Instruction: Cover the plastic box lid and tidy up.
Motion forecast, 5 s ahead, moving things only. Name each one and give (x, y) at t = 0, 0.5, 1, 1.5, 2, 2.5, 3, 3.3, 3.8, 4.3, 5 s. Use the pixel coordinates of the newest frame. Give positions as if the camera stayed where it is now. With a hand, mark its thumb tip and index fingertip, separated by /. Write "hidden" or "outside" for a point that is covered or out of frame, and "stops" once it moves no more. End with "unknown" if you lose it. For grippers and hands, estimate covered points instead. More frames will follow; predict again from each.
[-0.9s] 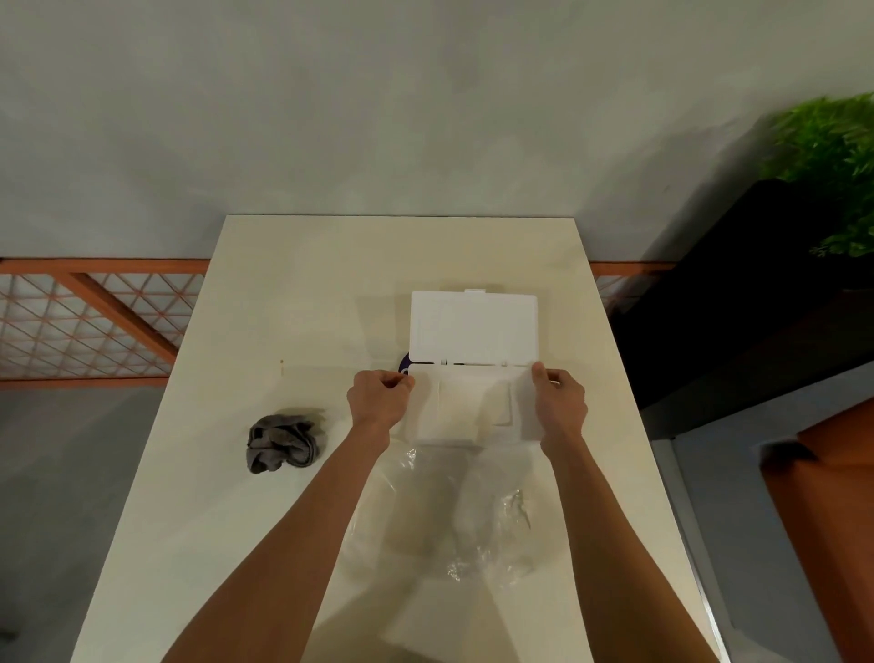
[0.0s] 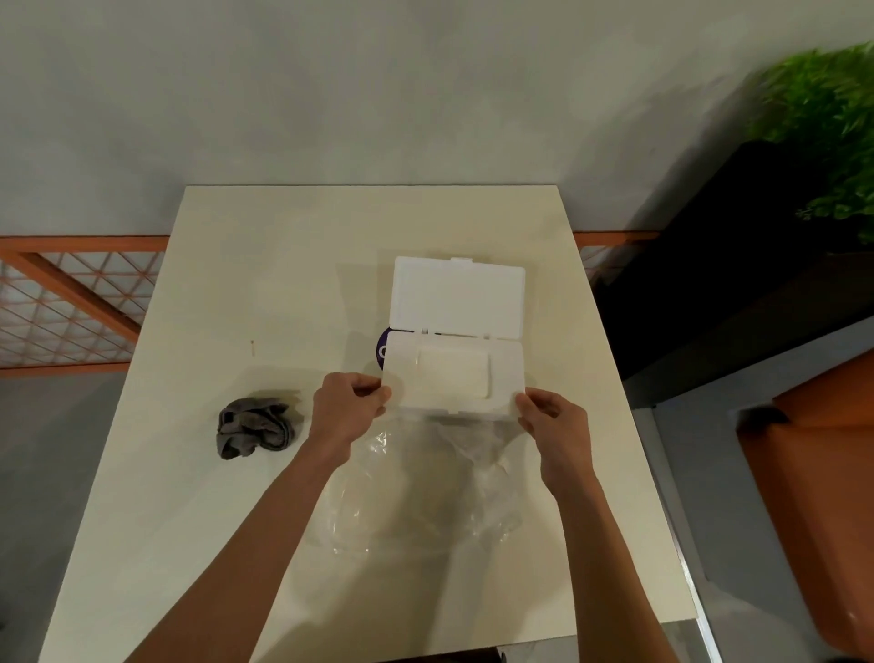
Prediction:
white plastic tissue box with hinged lid: (455, 342) (450, 313) (449, 314) (449, 313) stops
white tissue sheet: (452, 373) (450, 346) (452, 344) (452, 344) (448, 341) (451, 340) (449, 341) (447, 340) (451, 336) (451, 342) (448, 347)
left hand: (388, 393)/(381, 385) (388, 372)/(379, 363) (428, 364)/(414, 316) (425, 367)/(411, 326) (433, 347)/(425, 338) (428, 359)/(436, 364) (437, 363)/(437, 361) (439, 364)/(435, 363) (441, 341)/(432, 330) (424, 349)/(419, 331) (433, 345)/(422, 335)
right hand: (518, 398)/(521, 394) (512, 368)/(518, 364) (483, 371)/(501, 321) (485, 372)/(500, 322) (453, 356)/(464, 340) (448, 356)/(449, 325) (460, 341)/(442, 321) (455, 341)/(452, 331) (453, 350)/(463, 327) (465, 354)/(492, 341) (466, 354)/(477, 346)

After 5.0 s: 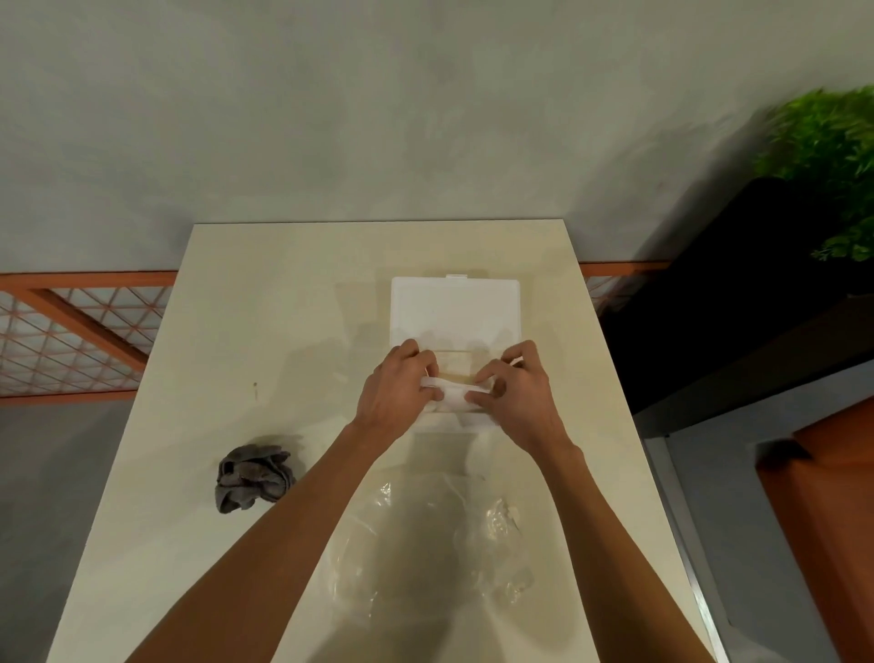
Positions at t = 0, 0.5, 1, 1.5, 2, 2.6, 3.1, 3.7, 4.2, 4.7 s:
white plastic tissue box with hinged lid: (456, 349) (456, 349) (456, 349) (456, 349) (455, 357) (464, 327) (507, 226) (508, 217) stops
white tissue sheet: (455, 392) (455, 387) (455, 395) (455, 395) (454, 393) (461, 361) (510, 258) (512, 234) (516, 230) (517, 228)
left hand: (439, 391)/(428, 381) (454, 402)/(434, 377) (426, 400)/(427, 385) (424, 389)/(419, 387) (379, 381)/(383, 389) (397, 366)/(395, 357) (447, 265)/(446, 253) (467, 230)/(467, 235) (469, 234)/(462, 199) (473, 218)/(456, 200)
right hand: (473, 400)/(485, 391) (462, 400)/(478, 381) (475, 408)/(484, 384) (486, 388)/(495, 387) (524, 384)/(523, 378) (533, 357)/(532, 343) (573, 245)/(572, 233) (563, 228)/(562, 223) (568, 222)/(567, 205) (568, 213)/(573, 198)

